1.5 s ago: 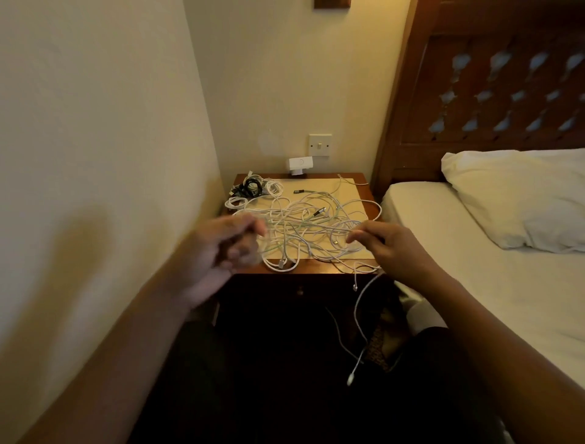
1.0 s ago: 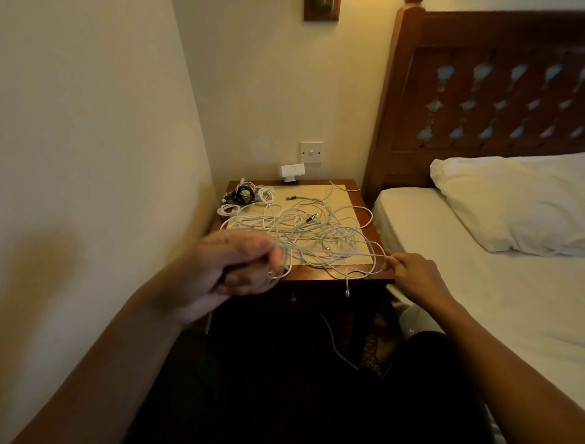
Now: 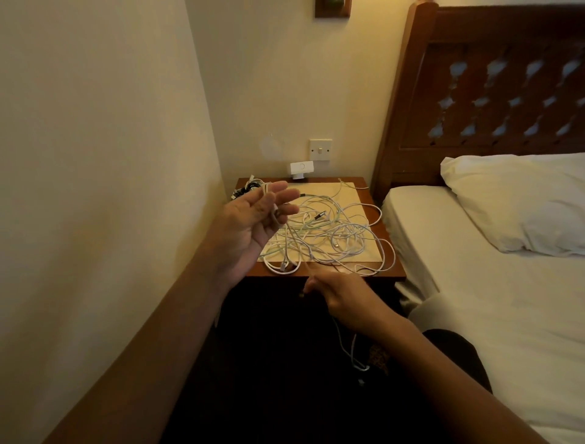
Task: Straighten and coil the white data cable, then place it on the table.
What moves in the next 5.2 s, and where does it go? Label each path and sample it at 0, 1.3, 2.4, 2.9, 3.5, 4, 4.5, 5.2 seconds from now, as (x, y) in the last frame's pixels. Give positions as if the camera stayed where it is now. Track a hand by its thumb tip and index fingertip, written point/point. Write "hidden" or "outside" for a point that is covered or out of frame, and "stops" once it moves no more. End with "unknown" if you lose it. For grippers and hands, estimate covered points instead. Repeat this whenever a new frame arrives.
thin white data cable: (277, 220) (300, 240) (277, 233) (265, 216) (294, 258) (308, 277) (302, 285) (308, 283)
left hand: (271, 197)/(287, 189) (276, 239)/(268, 264) (270, 206)/(274, 231) (257, 192)/(278, 191) (288, 248)/(293, 268) (306, 252)/(317, 270) (298, 259)/(305, 279) (305, 262)/(310, 273)
right hand: (315, 284)/(306, 294) (360, 230)/(354, 240) (369, 281)/(347, 253) (308, 278)/(295, 279) (346, 224)/(338, 226) (331, 257)/(326, 252) (327, 273)/(320, 274) (313, 279)/(306, 271)

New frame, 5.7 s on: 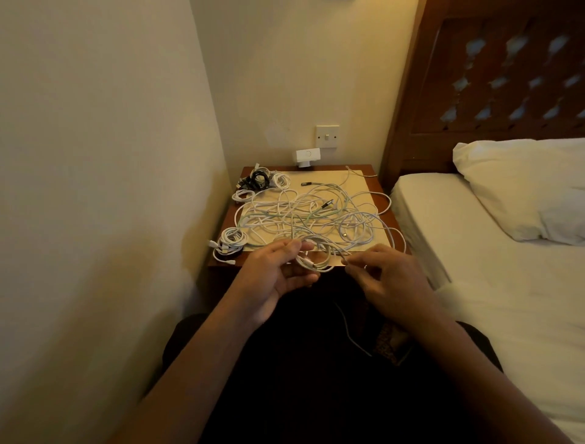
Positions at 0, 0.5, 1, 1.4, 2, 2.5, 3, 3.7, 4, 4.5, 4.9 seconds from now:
thin white data cable: (317, 254) (325, 265) (329, 271) (323, 260) (326, 272) (320, 272) (324, 286) (322, 276) (320, 275) (323, 282) (328, 285)
left hand: (298, 243)/(314, 247) (309, 265)/(319, 265) (318, 267)/(323, 263) (306, 258)/(312, 265) (321, 283)/(329, 268) (318, 261)/(317, 249) (319, 272)/(316, 258) (316, 274)/(313, 263) (312, 260)/(321, 259) (314, 272)/(318, 264) (320, 277)/(324, 270)
right hand: (349, 268)/(342, 258) (347, 270)/(340, 265) (350, 280)/(329, 265) (336, 268)/(331, 248) (345, 265)/(340, 255) (337, 261)/(328, 241) (328, 274)/(319, 265) (341, 252)/(342, 227) (328, 265)/(322, 248) (335, 277)/(323, 271) (344, 286)/(330, 267)

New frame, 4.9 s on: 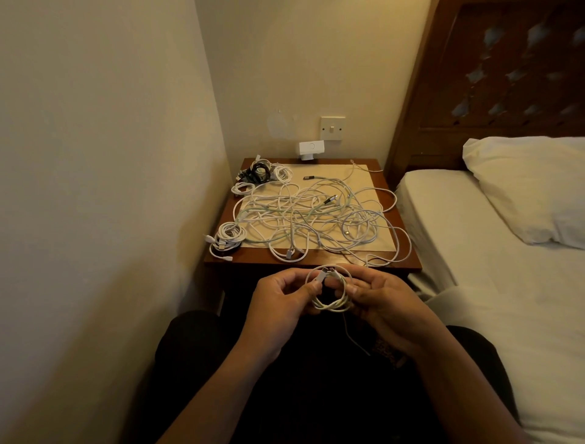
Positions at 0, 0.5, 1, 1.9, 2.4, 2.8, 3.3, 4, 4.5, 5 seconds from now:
thin white data cable: (329, 288) (334, 291) (331, 289) (325, 292) (329, 294) (322, 299) (319, 248) (253, 172) (248, 176) (247, 174)
thick white data cable: hidden hidden hidden hidden hidden hidden hidden hidden (293, 207) (305, 125)
left hand: (321, 280)/(325, 272) (325, 282)/(326, 273) (317, 285)/(331, 273) (320, 286)/(329, 275) (326, 299)/(326, 272) (316, 282)/(325, 282) (311, 243)/(317, 232) (246, 171)/(246, 168) (248, 176)/(240, 167) (276, 123)/(269, 107)
right hand: (345, 290)/(331, 268) (340, 292)/(340, 270) (341, 284)/(342, 265) (340, 283)/(340, 267) (346, 288)/(341, 273) (337, 288)/(324, 270) (331, 238)/(322, 226) (318, 172)/(310, 170) (286, 186)/(290, 189) (299, 106)/(296, 105)

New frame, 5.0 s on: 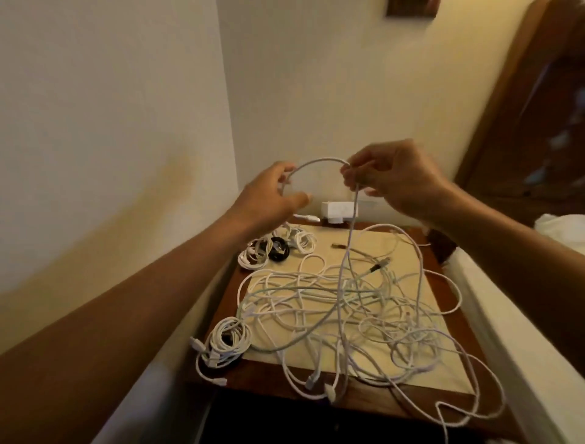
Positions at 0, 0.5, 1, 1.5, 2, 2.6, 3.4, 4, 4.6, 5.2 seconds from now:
thick white data cable: (353, 197) (496, 67) outside outside outside outside outside outside outside outside
left hand: (309, 191)/(300, 167) outside (275, 173)/(317, 209) (310, 199)/(327, 193) (312, 312)/(338, 322) (319, 384)/(341, 386) outside (221, 362)/(241, 382) (290, 442)/outside (356, 422)/(374, 388)
right hand: (347, 172)/(342, 170) (481, 88)/(464, 86) outside outside (523, 364)/(499, 342) (512, 322)/(505, 324) outside outside outside outside

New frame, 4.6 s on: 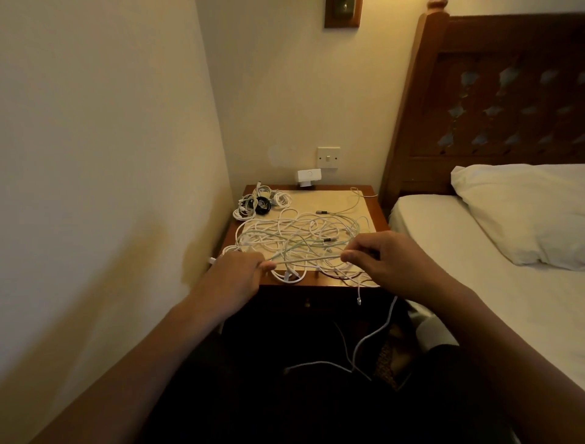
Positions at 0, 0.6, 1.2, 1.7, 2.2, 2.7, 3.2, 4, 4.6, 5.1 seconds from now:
thick white data cable: (329, 257) (288, 273) (297, 243) (304, 276) (237, 241) (299, 264) (313, 266) (303, 270) (294, 283) (270, 265)
left hand: (271, 264)/(266, 276) (292, 226)/(301, 220) (273, 221)/(301, 233) (307, 263)/(319, 285) (213, 223)/(216, 241) (292, 252)/(299, 275) (299, 243)/(321, 256) (293, 255)/(310, 276) (294, 268)/(289, 287) (257, 258)/(255, 278)
right hand: (342, 252)/(340, 256) (278, 298)/(278, 299) (328, 273)/(318, 291) (317, 260)/(313, 268) (370, 272)/(366, 286) (366, 319)/(351, 297) (313, 282)/(303, 286) (335, 262)/(324, 265) (335, 273)/(329, 276) (366, 274)/(356, 276)

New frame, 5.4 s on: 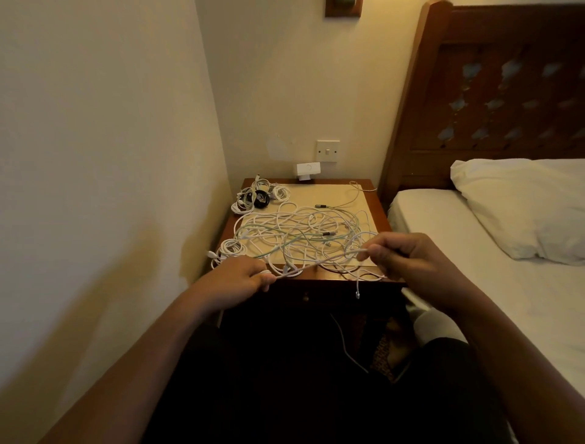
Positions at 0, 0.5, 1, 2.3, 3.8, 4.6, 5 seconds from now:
thick white data cable: (288, 272) (308, 287) (296, 276) (320, 280) (337, 281) (315, 275) (322, 311)
left hand: (271, 274)/(265, 291) (306, 267)/(304, 286) (294, 251)/(296, 267) (315, 262)/(322, 268) (319, 275)/(334, 274) (299, 273)/(315, 272) (314, 286)/(334, 286)
right hand: (371, 248)/(358, 258) (315, 277)/(303, 271) (329, 266)/(326, 280) (328, 272)/(312, 280) (333, 285)/(327, 277) (329, 295)/(324, 290) (327, 284)/(324, 273)

